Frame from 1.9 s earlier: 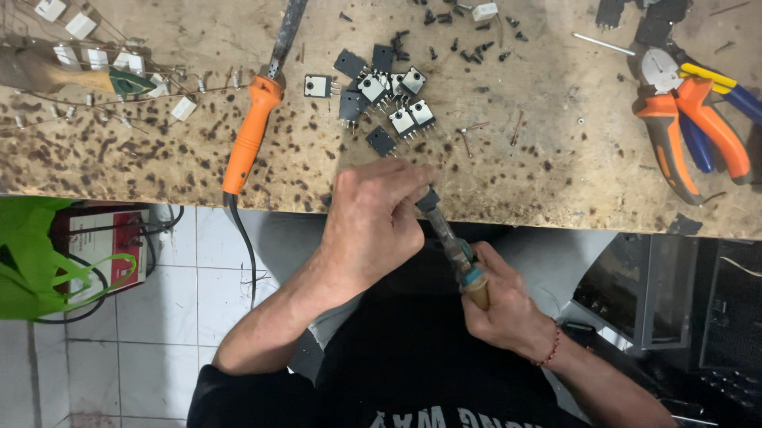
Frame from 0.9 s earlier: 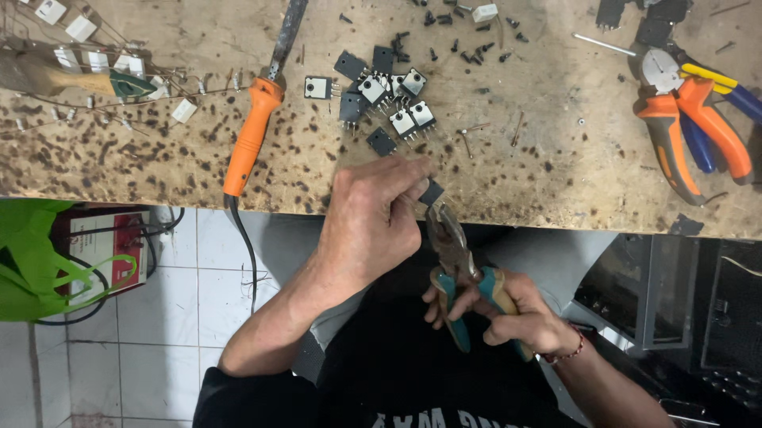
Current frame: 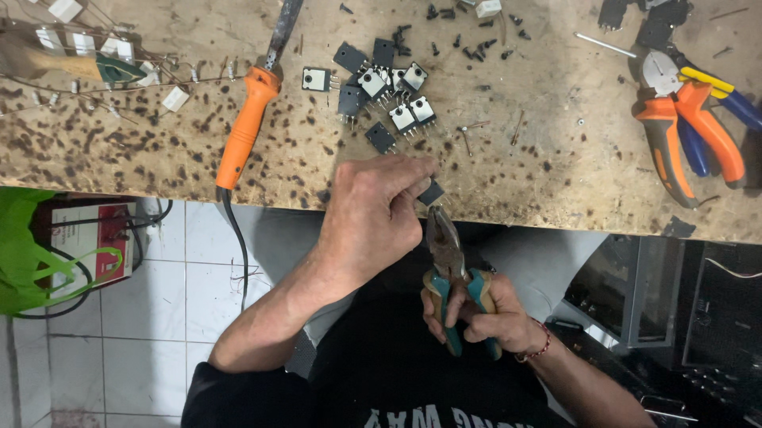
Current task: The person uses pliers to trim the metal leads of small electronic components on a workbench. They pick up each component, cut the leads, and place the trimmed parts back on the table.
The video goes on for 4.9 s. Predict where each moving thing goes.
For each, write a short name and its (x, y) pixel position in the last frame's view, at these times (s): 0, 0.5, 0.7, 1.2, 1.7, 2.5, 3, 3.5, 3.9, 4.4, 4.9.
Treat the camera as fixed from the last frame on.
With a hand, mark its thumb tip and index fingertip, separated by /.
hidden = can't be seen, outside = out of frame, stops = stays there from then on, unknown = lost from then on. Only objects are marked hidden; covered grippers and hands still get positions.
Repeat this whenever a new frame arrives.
teal and tan handled pliers: (454, 271) (464, 264) (462, 266) (468, 268) (468, 269) (470, 277) (471, 276) (472, 274) (473, 270) (470, 274) (493, 274)
black power transistor: (430, 191) (423, 193) (422, 196) (426, 205) (428, 204) (433, 216) (429, 210) (431, 209) (435, 207) (433, 207) (431, 202)
left hand: (411, 181)/(437, 161) (383, 192)/(433, 173) (381, 193)/(429, 186) (389, 198)/(438, 194) (394, 196)/(445, 185) (408, 204)/(456, 188) (400, 201)/(449, 185) (394, 209)/(429, 211) (398, 208)/(438, 201) (399, 202)/(447, 191) (397, 198)/(442, 185)
right hand: (461, 335)/(451, 325) (485, 333)/(459, 324) (493, 337)/(464, 321) (504, 338)/(478, 329) (492, 342)/(485, 330) (495, 347)/(488, 340) (498, 337)/(484, 334) (501, 341)/(486, 335) (494, 339)/(465, 320) (505, 353)/(470, 331) (507, 333)/(484, 311)

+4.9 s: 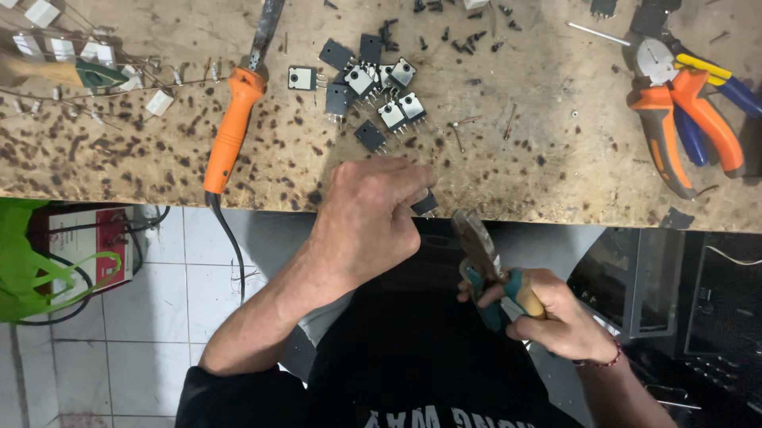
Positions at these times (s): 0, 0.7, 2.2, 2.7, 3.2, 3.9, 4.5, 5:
teal and tan handled pliers: (489, 272) (475, 269) (522, 272) (497, 261) (487, 262) (478, 267) (470, 269) (462, 273)
black power transistor: (423, 202) (398, 129) hidden (394, 120) stops
black power transistor with silver back: (391, 115) hidden (582, 133) (435, 176) (428, 179) (440, 195) (428, 201) (426, 207)
left hand: (388, 199)/(434, 184) (381, 136)/(421, 107) (555, 149)/(593, 75) (425, 185)/(418, 155) (431, 187)/(426, 143) (435, 189)/(444, 176) (392, 206)/(445, 184) (400, 212)/(446, 195)
right hand: (505, 332)/(481, 310) (483, 330)/(466, 311) (518, 327)/(508, 312) (513, 337)/(487, 315) (505, 342)/(479, 320) (517, 340)/(488, 331) (509, 340)/(492, 331) (495, 340)/(474, 334)

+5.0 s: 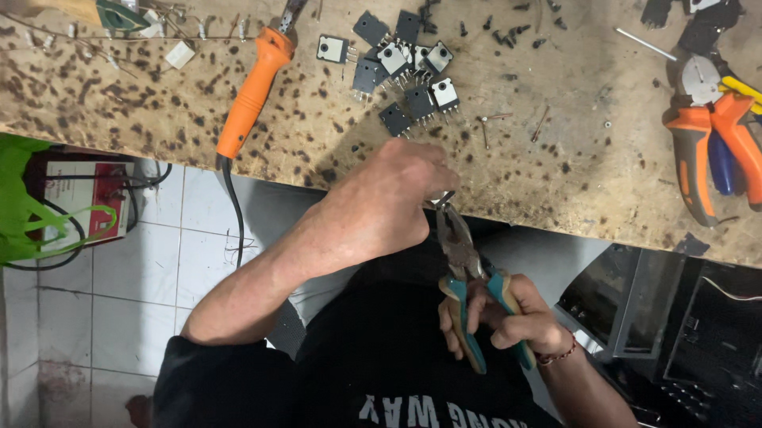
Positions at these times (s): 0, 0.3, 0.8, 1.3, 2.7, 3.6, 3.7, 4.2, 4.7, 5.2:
teal and tan handled pliers: (468, 269) (463, 269) (471, 273) (484, 265) (472, 267) (469, 268) (469, 269) (467, 267) (464, 266) (457, 271)
black power transistor with silver back: (442, 196) (439, 200) (456, 198) (449, 185) (461, 183) (456, 186) (456, 185) (457, 186) (456, 183) (452, 193)
left hand: (413, 199)/(463, 187) (402, 201)/(441, 205) (461, 184)/(468, 168) (452, 169)/(460, 171) (463, 169)/(465, 166) (465, 185)/(468, 168) (466, 184)/(469, 172) (466, 184)/(465, 179) (464, 182)/(463, 172) (457, 187)/(469, 187)
right hand: (493, 339)/(473, 330) (481, 339)/(472, 331) (481, 343)/(470, 338) (494, 336)/(469, 319) (496, 342)/(476, 333) (489, 342)/(463, 328) (486, 342)/(465, 331) (478, 343)/(462, 332) (479, 342)/(464, 332) (468, 344)/(460, 334)

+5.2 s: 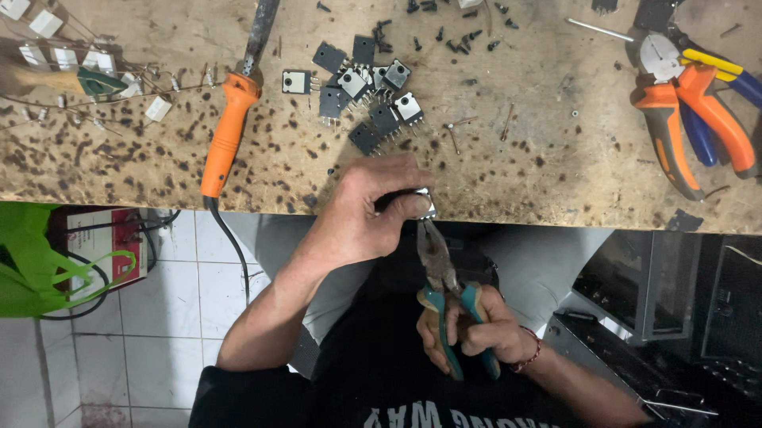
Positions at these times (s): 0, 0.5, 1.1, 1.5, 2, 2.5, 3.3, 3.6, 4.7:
teal and tan handled pliers: (443, 277) (462, 276) (464, 274) (461, 275) (462, 278) (459, 279) (471, 276) (473, 274) (462, 274)
right hand: (462, 349)/(452, 340) (491, 352)/(460, 331) (501, 348)/(473, 340) (494, 352)/(472, 344) (492, 354)/(475, 345) (481, 359)/(476, 347) (493, 342)/(471, 323) (488, 334)/(465, 315) (464, 329)/(464, 323)

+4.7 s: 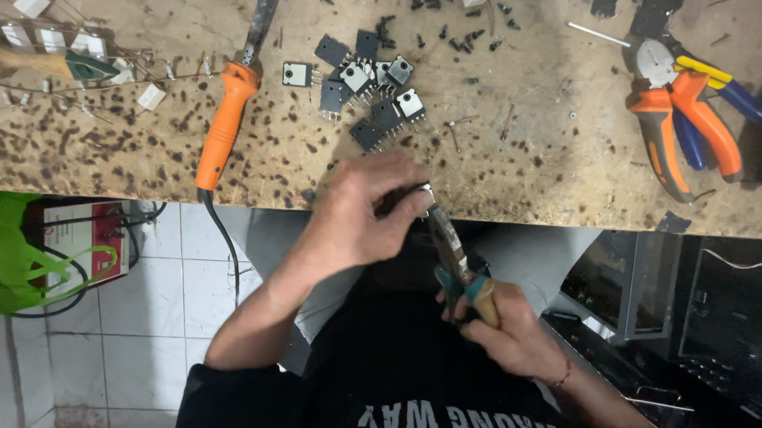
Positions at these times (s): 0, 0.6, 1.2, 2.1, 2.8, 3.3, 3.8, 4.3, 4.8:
left hand: (424, 194)/(432, 178) (432, 192)/(437, 184) (442, 197)/(447, 178) (439, 194)/(440, 189) (429, 196)/(414, 206) (433, 189)/(417, 203) (433, 190)/(424, 199) (432, 188)/(430, 190) (433, 186)/(434, 186)
right hand: (461, 325)/(461, 320) (496, 340)/(475, 329) (495, 339)/(485, 332) (493, 351)/(465, 335) (485, 340)/(458, 311) (472, 317)/(465, 307) (467, 306)/(463, 310) (473, 316)/(448, 295) (470, 307)/(465, 303)

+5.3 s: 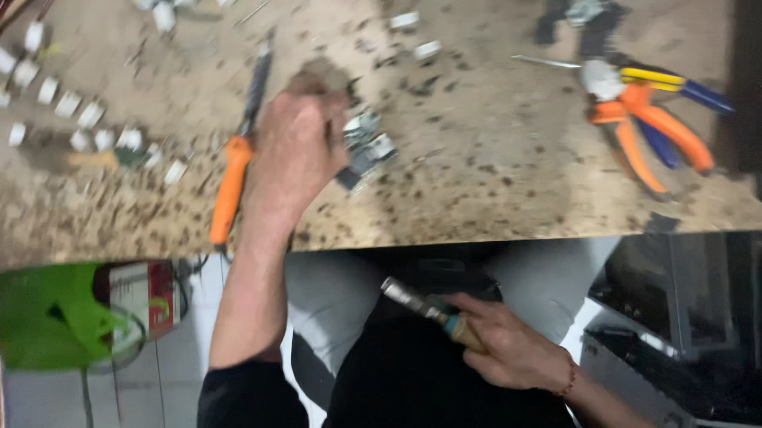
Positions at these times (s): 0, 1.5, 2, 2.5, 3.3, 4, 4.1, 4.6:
teal and tan handled pliers: (443, 317) (458, 291) (419, 295) (429, 290) (436, 289) (447, 300) (456, 295) (453, 293)
black power transistor: hidden (400, 212) (374, 242) (375, 232) (390, 231) (382, 229) (385, 235) (391, 235)
left hand: (326, 120)/(341, 126) (403, 208)/(415, 202) (352, 232)/(380, 244) (360, 220)/(365, 243) (366, 226)/(391, 232) (370, 219)/(389, 237) (375, 225)/(387, 242) (390, 227)/(385, 246)
right hand: (469, 351)/(471, 341) (491, 363)/(463, 345) (459, 359)/(434, 353) (446, 350)/(444, 342) (469, 356)/(442, 342) (469, 356)/(446, 334) (469, 348)/(450, 322) (458, 336)/(456, 325)

